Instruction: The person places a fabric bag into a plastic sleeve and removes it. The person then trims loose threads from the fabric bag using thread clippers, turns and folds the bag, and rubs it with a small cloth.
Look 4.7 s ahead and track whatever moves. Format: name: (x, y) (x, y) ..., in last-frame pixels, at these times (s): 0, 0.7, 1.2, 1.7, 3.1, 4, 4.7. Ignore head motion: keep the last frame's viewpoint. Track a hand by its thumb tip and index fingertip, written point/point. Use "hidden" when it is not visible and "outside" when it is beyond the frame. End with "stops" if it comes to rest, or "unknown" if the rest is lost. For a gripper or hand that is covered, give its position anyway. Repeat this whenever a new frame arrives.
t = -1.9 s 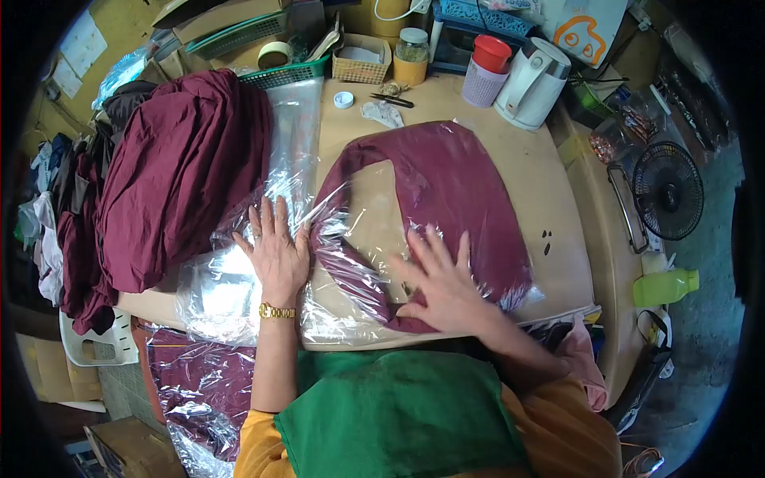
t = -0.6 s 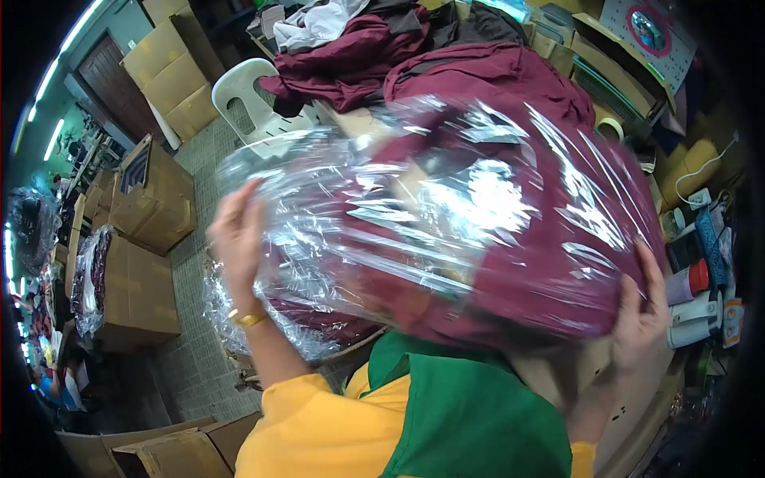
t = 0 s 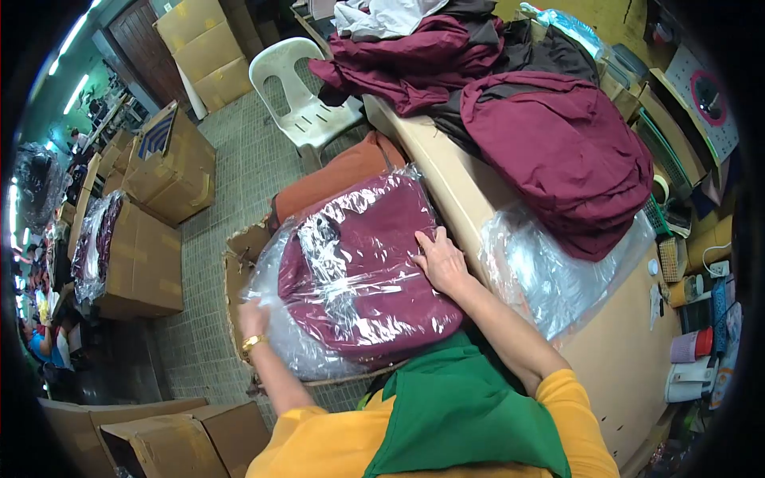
maroon fabric bag in clear plastic sleeve: (359, 272) (378, 267) (369, 264) stops
maroon fabric bag with dark lining: (556, 149) (556, 149) (556, 149) (556, 149) (585, 158) (615, 335) (599, 373)
black thread clippers: (661, 304) (661, 304) (661, 304) (661, 304) (629, 326) hidden (636, 382)
left hand: (266, 306)/(258, 299) (371, 246)/(350, 215) (496, 224)/(499, 150) (584, 182)/(568, 139) (599, 230)/(596, 182) (614, 421)/(617, 408) (594, 292)/(610, 257)
right hand: (416, 262)/(418, 234) (387, 350)/(388, 301) (643, 314)/(649, 306) (651, 307)/(661, 302) (626, 320)/(622, 320) (648, 368)/(646, 360) (622, 383)/(624, 370)

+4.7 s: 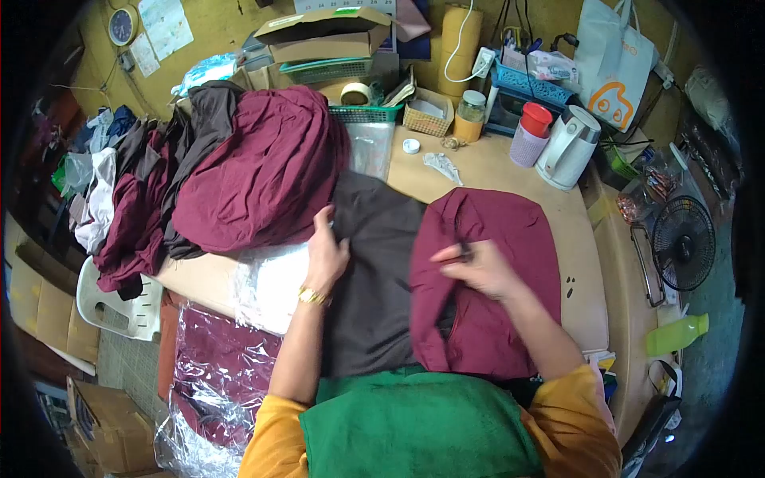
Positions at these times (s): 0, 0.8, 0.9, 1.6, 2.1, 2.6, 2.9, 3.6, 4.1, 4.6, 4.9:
maroon fabric bag with dark lining: (428, 281) (453, 291) (453, 288) (454, 297) (457, 296) (458, 296) (460, 299) (459, 293) (460, 301) (455, 291) (448, 279)
black thread clippers: (461, 251) (420, 201) (409, 213) (406, 239) (393, 236) (370, 245) (385, 228) (418, 233) (379, 244) (429, 217) (478, 182)
left hand: (349, 240)/(328, 206) (380, 256)/(363, 208) (371, 269)/(360, 221) (340, 256)/(330, 224) (339, 240)/(349, 250) (342, 242)/(355, 253) (347, 242)/(361, 257) (354, 239)/(365, 244) (355, 238)/(369, 247) (366, 233)/(345, 217) (279, 238)/(291, 257)
right hand: (444, 271)/(435, 259) (394, 216)/(389, 202) (386, 238)/(382, 236) (384, 249)/(402, 248) (390, 252)/(394, 224) (385, 256)/(380, 237) (388, 238)/(394, 221) (389, 235)/(401, 240) (393, 251)/(395, 236) (404, 216)/(411, 221) (450, 177)/(456, 193)

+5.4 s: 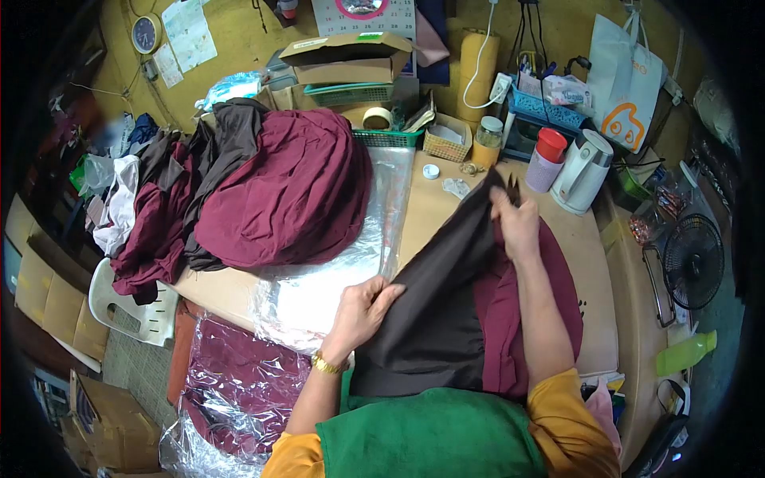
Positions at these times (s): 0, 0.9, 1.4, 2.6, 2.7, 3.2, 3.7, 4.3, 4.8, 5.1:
maroon fabric bag with dark lining: (469, 301) (485, 275) (487, 278) (487, 272) (490, 269) (490, 270) (480, 266) (482, 265) (479, 266) (469, 272)
black thread clippers: (513, 191) (432, 276) (435, 274) (428, 285) (433, 290) (431, 288) (390, 314) (397, 328) (405, 303) (419, 305)
left hand: (396, 286)/(385, 295) (370, 306)/(356, 298) (350, 339)/(357, 347) (342, 324)/(344, 321) (308, 321)/(305, 315) (359, 340)/(358, 348) (342, 326)/(352, 333) (349, 331)/(360, 340) (339, 334)/(349, 347) (300, 313)/(311, 313)
right hand: (491, 187)/(493, 201) (440, 277)/(430, 259) (440, 274)/(430, 263) (406, 292)/(420, 274) (417, 291)/(427, 278) (420, 288)/(427, 281) (393, 315)/(394, 301) (383, 328)/(398, 326) (382, 309)/(401, 290) (408, 308)/(420, 288)

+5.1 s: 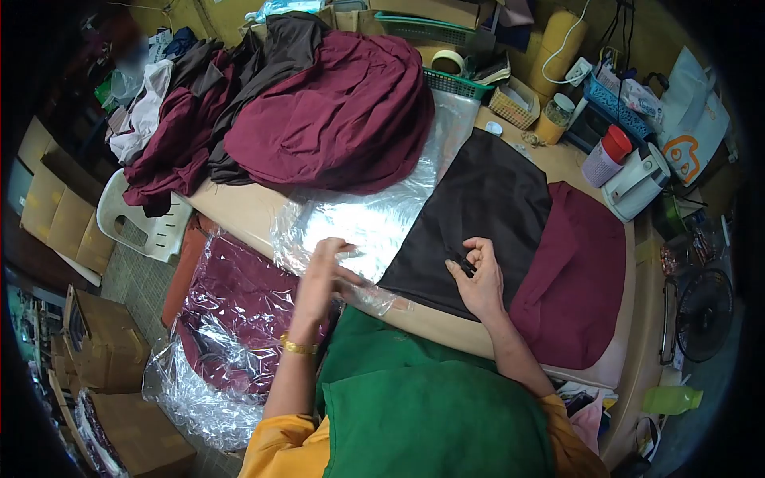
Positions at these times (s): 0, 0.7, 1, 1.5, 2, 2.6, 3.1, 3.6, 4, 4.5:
maroon fabric bag with dark lining: (524, 241) (524, 241) (519, 245) (518, 243) (528, 247) (527, 245) (519, 248) (516, 248) (513, 249) (509, 248)
black thread clippers: (464, 264) (465, 272) (467, 272) (427, 288) (459, 270) (433, 291) (421, 297) (423, 292) (392, 276) (394, 273)
left hand: (335, 246)/(347, 248) (285, 239)/(304, 257) (399, 282)/(386, 288) (330, 248)/(321, 226) (387, 233)/(393, 239) (400, 276)/(397, 267) (390, 283)/(384, 278) (367, 270)/(367, 279) (370, 276)/(366, 285) (363, 272)/(361, 279)
right hand: (451, 265)/(469, 246) (458, 273)/(466, 259) (458, 270)/(466, 261) (411, 285)/(416, 282) (438, 273)/(442, 280) (416, 291)/(421, 287) (408, 297)/(407, 290) (412, 301)/(417, 285) (398, 286)/(400, 271) (396, 279)/(403, 268)

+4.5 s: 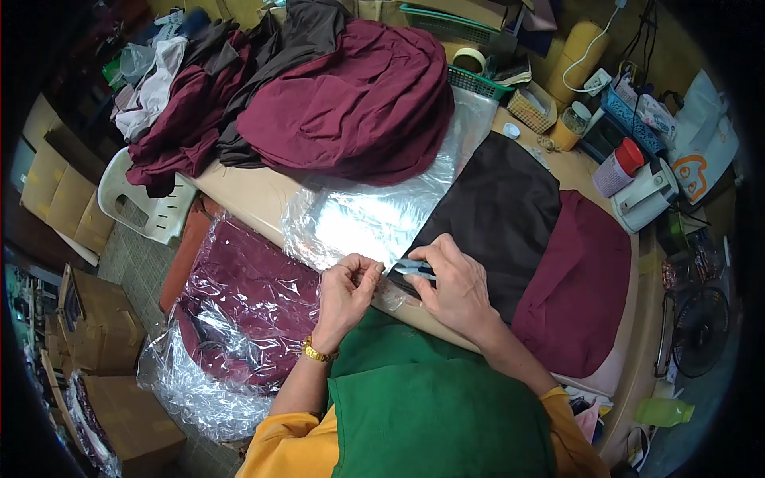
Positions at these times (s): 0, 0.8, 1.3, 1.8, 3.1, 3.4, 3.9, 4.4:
maroon fabric bag with dark lining: (526, 251) (525, 251) (532, 250) (536, 254) (536, 256) (537, 258) (547, 261) (527, 284)
black thread clippers: (414, 269) (415, 285) (452, 270) (451, 269) (460, 281) (466, 278) (489, 284) (596, 286)
left hand: (379, 266)/(376, 273) (342, 255)/(343, 266) (417, 277)/(418, 269) (424, 281)/(427, 279) (421, 276)/(426, 281) (424, 281)/(428, 286) (390, 248)/(374, 204) (348, 213)/(338, 198)
right hand: (415, 275)/(423, 264) (402, 292)/(411, 279) (427, 269)/(436, 264) (428, 269)/(434, 267) (435, 281)/(441, 276) (437, 279)/(442, 276) (464, 281)/(469, 279) (579, 284)/(585, 271)

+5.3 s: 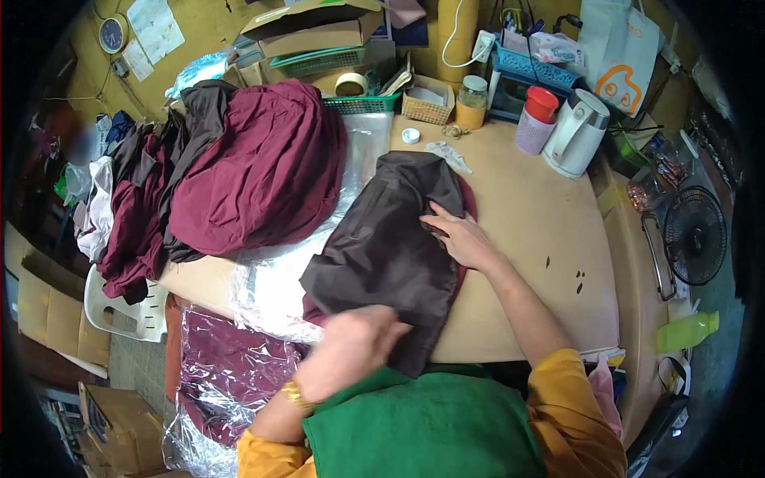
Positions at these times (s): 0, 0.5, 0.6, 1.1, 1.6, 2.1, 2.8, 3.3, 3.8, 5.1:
maroon fabric bag with dark lining: (392, 251) (390, 254) (395, 252) (407, 246) (408, 242) (404, 244) (396, 243) (397, 241) (401, 244) hidden
black thread clippers: (438, 229) (441, 234) (443, 232) (445, 233) (509, 204) (489, 212) (494, 221) (494, 221) (494, 221) (494, 205)
left hand: (397, 329)/(390, 324) (276, 335)/(253, 283) (327, 312)/(317, 268) (420, 303)/(413, 259) (416, 303)/(403, 262) (417, 304)/(403, 261) (416, 304)/(397, 261) (424, 301)/(403, 259) (423, 297)/(405, 259) unknown
right hand: (441, 232)/(425, 218) (447, 240)/(430, 221) (446, 240)/(432, 219) (447, 240)/(433, 221) (505, 206)/(505, 195) (489, 208)/(496, 197) (448, 271)/(439, 252) (460, 288)/(453, 291) (460, 274)/(459, 278) (485, 214)/(493, 199)

